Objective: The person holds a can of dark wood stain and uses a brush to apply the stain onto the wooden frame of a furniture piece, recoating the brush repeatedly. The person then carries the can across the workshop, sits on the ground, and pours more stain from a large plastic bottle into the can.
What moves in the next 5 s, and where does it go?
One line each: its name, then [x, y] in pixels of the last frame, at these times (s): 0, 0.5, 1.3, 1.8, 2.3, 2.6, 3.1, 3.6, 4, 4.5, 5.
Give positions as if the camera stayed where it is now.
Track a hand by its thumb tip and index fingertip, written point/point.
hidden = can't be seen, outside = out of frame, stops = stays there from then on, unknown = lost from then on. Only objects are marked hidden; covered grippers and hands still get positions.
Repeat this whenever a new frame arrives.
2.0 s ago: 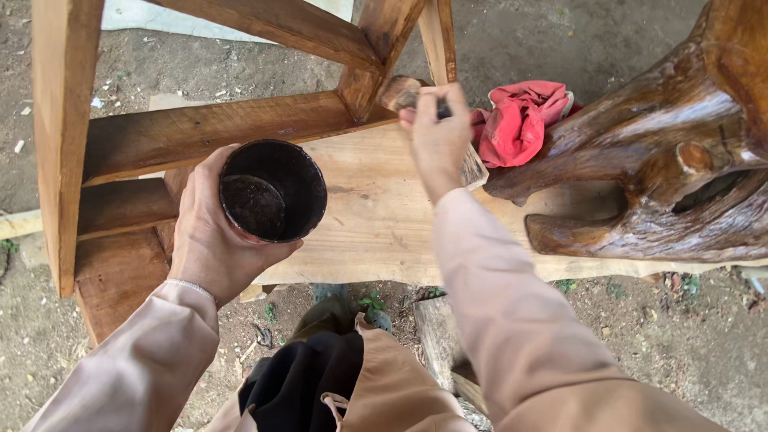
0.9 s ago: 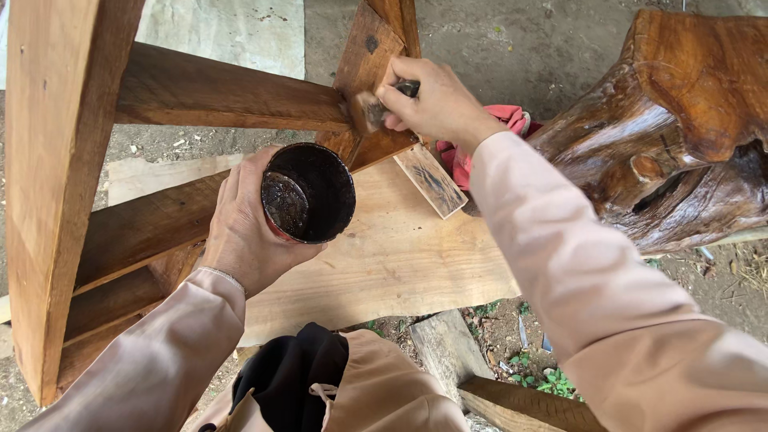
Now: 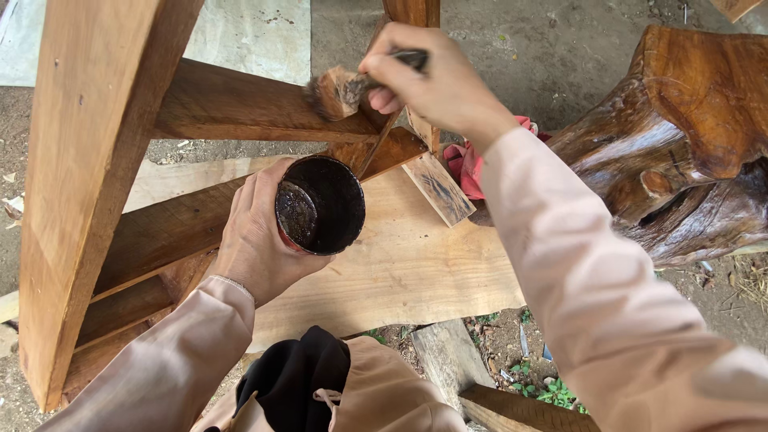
small can of dark stain: [319, 206] [317, 222] [317, 258] [318, 313] [308, 320] [283, 324] [211, 382] [171, 413] outside outside outside
wooden-handled paintbrush: [360, 84] [391, 118] [354, 139] [358, 161] [379, 184] [305, 219] [182, 272] [152, 268] [336, 205] outside hidden
left hand: [333, 251]/[294, 159] [332, 267]/[290, 175] [337, 303]/[284, 219] [346, 350]/[280, 284] [338, 356]/[263, 295] [315, 359]/[238, 298] [245, 415]/[161, 352] outside/[112, 386] outside outside unknown
right hand: [377, 71]/[379, 83] [398, 111]/[402, 117] [400, 136]/[383, 134] [362, 155]/[369, 158] [377, 178]/[383, 180] [328, 224]/[326, 219] [215, 276]/[214, 276] [185, 255]/[189, 261] [347, 190]/[349, 193] outside unknown

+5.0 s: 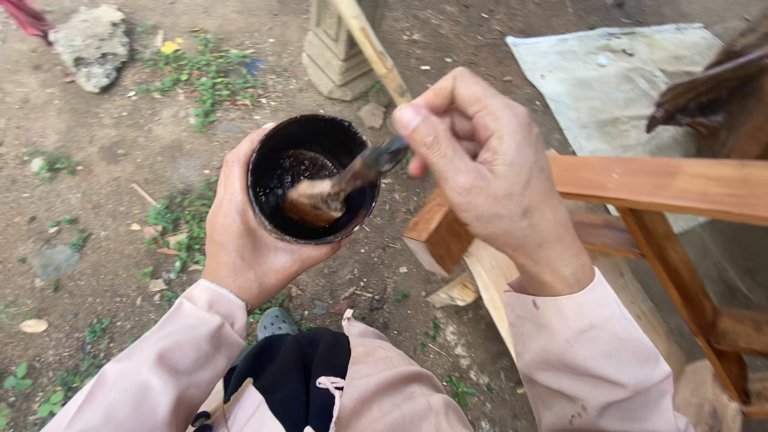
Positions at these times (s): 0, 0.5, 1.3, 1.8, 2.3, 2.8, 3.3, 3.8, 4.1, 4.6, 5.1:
small can of dark stain: [313, 180] [190, 134] outside outside outside outside outside outside outside outside outside
wooden-handled paintbrush: [346, 186] [231, 131] outside outside outside outside outside outside outside outside outside
left hand: [341, 235]/[272, 133] [232, 181]/[151, 92] [454, 17]/outside outside outside outside outside outside outside outside outside
right hand: [403, 116]/[410, 131] [310, 232]/[318, 231] [714, 246]/outside [441, 130]/[444, 134] [475, 122]/[479, 133] [599, 92]/[599, 101] [715, 67]/[713, 79] outside outside outside outside

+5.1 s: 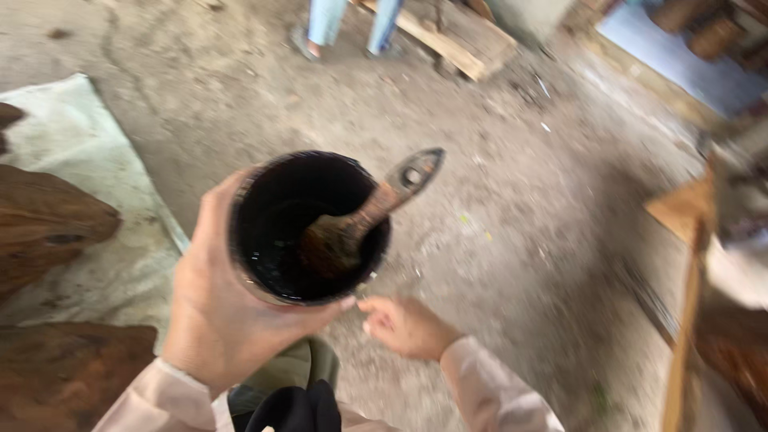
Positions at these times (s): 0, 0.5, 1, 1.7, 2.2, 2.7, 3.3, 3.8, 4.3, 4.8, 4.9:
small can of dark stain: [310, 228] outside outside outside outside outside outside outside outside outside outside
wooden-handled paintbrush: [370, 214] outside outside outside outside outside outside outside outside outside outside
left hand: [346, 295]/[266, 170] [181, 28]/outside outside outside outside outside outside outside outside outside outside
right hand: [373, 332]/[365, 311] [372, 249]/[372, 253] [293, 107]/[292, 113] [175, 28]/[178, 35] [170, 7]/[174, 15] outside outside outside outside outside outside

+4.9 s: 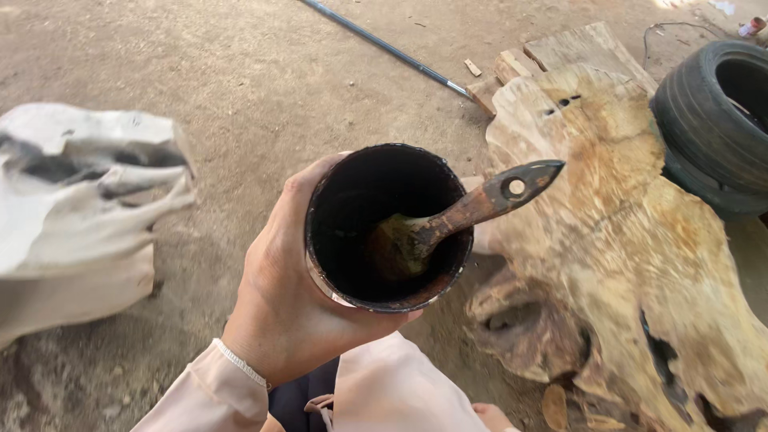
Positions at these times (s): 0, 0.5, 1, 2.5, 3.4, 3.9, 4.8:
small can of dark stain: [389, 228] outside outside outside outside outside outside
wooden-handled paintbrush: [456, 217] outside outside outside outside outside outside
left hand: [423, 298]/[353, 153] outside outside outside outside outside outside
right hand: [464, 389]/[459, 391] [400, 131]/[398, 139] [405, 140]/[401, 147] [502, 26]/[496, 28] outside [609, 7]/[607, 6] outside

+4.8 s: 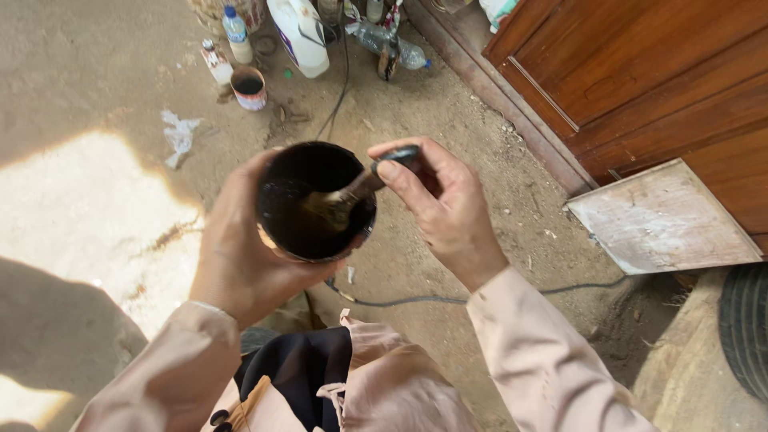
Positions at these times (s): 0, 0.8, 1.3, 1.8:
small can of dark stain: [316, 203] [376, 40] [382, 69] [395, 100]
wooden-handled paintbrush: [360, 187] [389, 1] hidden hidden
left hand: [348, 253]/[284, 152] [377, 78]/[369, 7] [380, 96]/[374, 49] [396, 120]/[383, 83]
right hand: [380, 166]/[373, 153] outside unknown

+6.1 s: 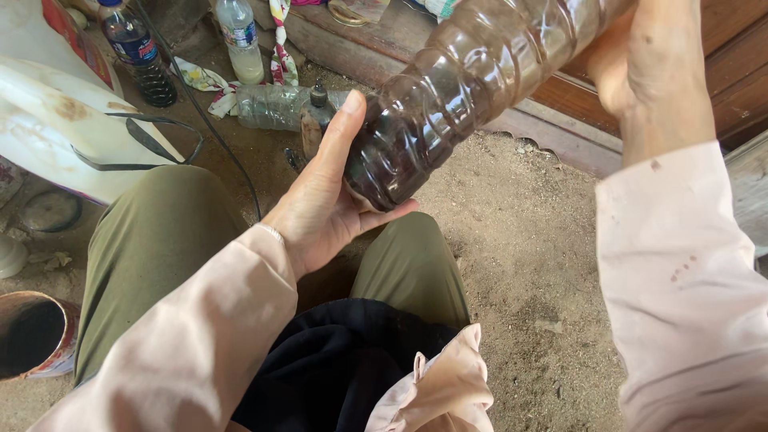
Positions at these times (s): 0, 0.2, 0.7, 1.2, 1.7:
large ribbed plastic bottle of stain: [480, 74] [510, 78] [514, 58] [556, 51] [495, 58]
left hand: [348, 99]/[405, 131] [341, 71]/[414, 111] [370, 8]/[410, 11] [425, 72]/[398, 44] [425, 68]/[367, 36]
right hand: outside outside [630, 46]/[586, 82] outside [633, 36]/[609, 32]

